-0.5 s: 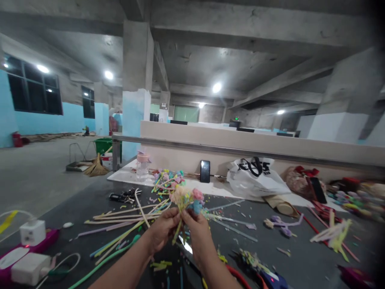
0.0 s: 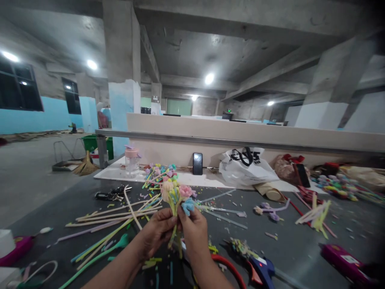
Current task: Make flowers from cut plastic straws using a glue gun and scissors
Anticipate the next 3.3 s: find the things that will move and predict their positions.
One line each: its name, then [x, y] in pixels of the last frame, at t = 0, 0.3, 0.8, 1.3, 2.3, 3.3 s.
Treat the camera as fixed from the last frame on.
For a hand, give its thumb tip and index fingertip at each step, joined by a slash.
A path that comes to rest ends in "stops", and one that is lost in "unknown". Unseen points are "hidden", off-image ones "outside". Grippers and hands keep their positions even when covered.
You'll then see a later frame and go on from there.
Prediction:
pink, blue and yellow flower sprig: [182, 199] [183, 200] [185, 200] [199, 195] [183, 199] [158, 206]
peach flower sprig: [169, 193] [169, 196] [166, 192] [150, 158] hidden hidden
left hand: [178, 217]/[181, 220] [177, 217]/[177, 222] [172, 208]/[170, 216] [147, 171]/[144, 176] unknown
right hand: [178, 206]/[177, 208] [178, 209]/[178, 212] [180, 206]/[178, 207] [192, 201]/[192, 202] [179, 207]/[177, 208] [168, 219]/[167, 206]

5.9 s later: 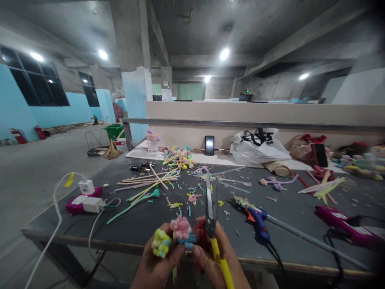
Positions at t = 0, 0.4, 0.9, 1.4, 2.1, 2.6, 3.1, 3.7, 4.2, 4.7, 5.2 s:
pink, blue and yellow flower sprig: [176, 238] [167, 221] [157, 219] [157, 222] [160, 225] [157, 225] [158, 228] [159, 231] [159, 230] [166, 231] [167, 231]
red and yellow handled scissors: [212, 231] [212, 229] [198, 247] [196, 242] [194, 246] [200, 239] [192, 245] [192, 247] [196, 247] [193, 250] [194, 251]
left hand: [188, 244]/[184, 233] [174, 228]/[170, 227] [167, 230]/[163, 221] [170, 232]/[167, 212] [171, 235]/[168, 214] [166, 237]/[162, 231] [169, 240]/[163, 225] [168, 244]/[163, 231] [165, 246]/[163, 242] [169, 246]/[166, 251] [170, 247]/[170, 255]
right hand: [195, 245]/[198, 223] [196, 244]/[199, 221] [206, 265]/[193, 234] [205, 265]/[192, 231] [203, 271]/[190, 235] [203, 265]/[193, 230] [204, 272]/[190, 236] [198, 277]/[189, 238] [205, 277]/[193, 236] [203, 283]/[189, 241] [195, 283]/[189, 244]

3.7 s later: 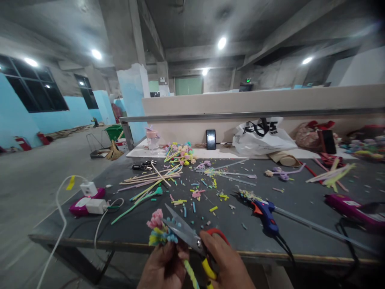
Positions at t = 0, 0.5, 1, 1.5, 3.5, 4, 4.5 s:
pink, blue and yellow flower sprig: [162, 230] [162, 229] [169, 231] [170, 231] [171, 234] [180, 261] [177, 280]
red and yellow handled scissors: [199, 243] [203, 243] [200, 247] [200, 248] [206, 232] [204, 236] [202, 246]
left hand: [172, 243]/[167, 230] [169, 246]/[167, 242] [173, 247]/[171, 251] [174, 247]/[175, 255] [180, 237]/[172, 222] [181, 255]/[180, 235] [186, 269]/[182, 251]
right hand: [206, 274]/[195, 236] [213, 274]/[198, 233] [211, 280]/[195, 239] [203, 281]/[195, 241] [192, 249]/[190, 229] [196, 263]/[188, 247] [194, 272]/[188, 241]

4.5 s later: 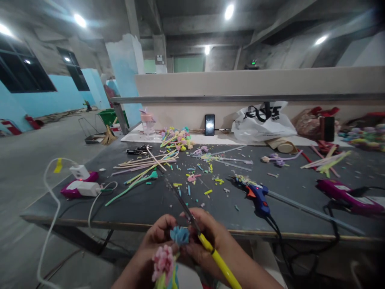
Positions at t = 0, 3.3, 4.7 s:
pink, blue and yellow flower sprig: [170, 257] [164, 250] [176, 252]
left hand: [180, 246]/[176, 230] [173, 238]/[164, 225] [176, 235]/[172, 227]
right hand: [187, 250]/[182, 222] [210, 255]/[190, 225] [209, 254]/[193, 227]

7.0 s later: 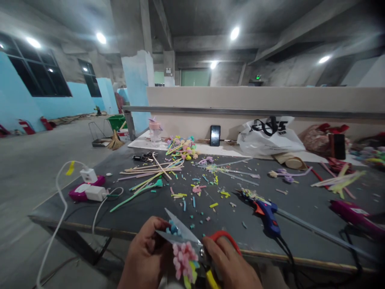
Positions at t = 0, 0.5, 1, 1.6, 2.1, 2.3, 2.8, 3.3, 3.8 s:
pink, blue and yellow flower sprig: [183, 253] [190, 254] [191, 250] [153, 251] [168, 251] [173, 251] [186, 233] [193, 223] [187, 230]
red and yellow handled scissors: hidden [203, 253] [204, 254] [218, 226] [209, 211] stops
left hand: [179, 243]/[171, 233] [179, 249]/[171, 236] [180, 248]/[176, 235] [166, 235]/[174, 219] unknown

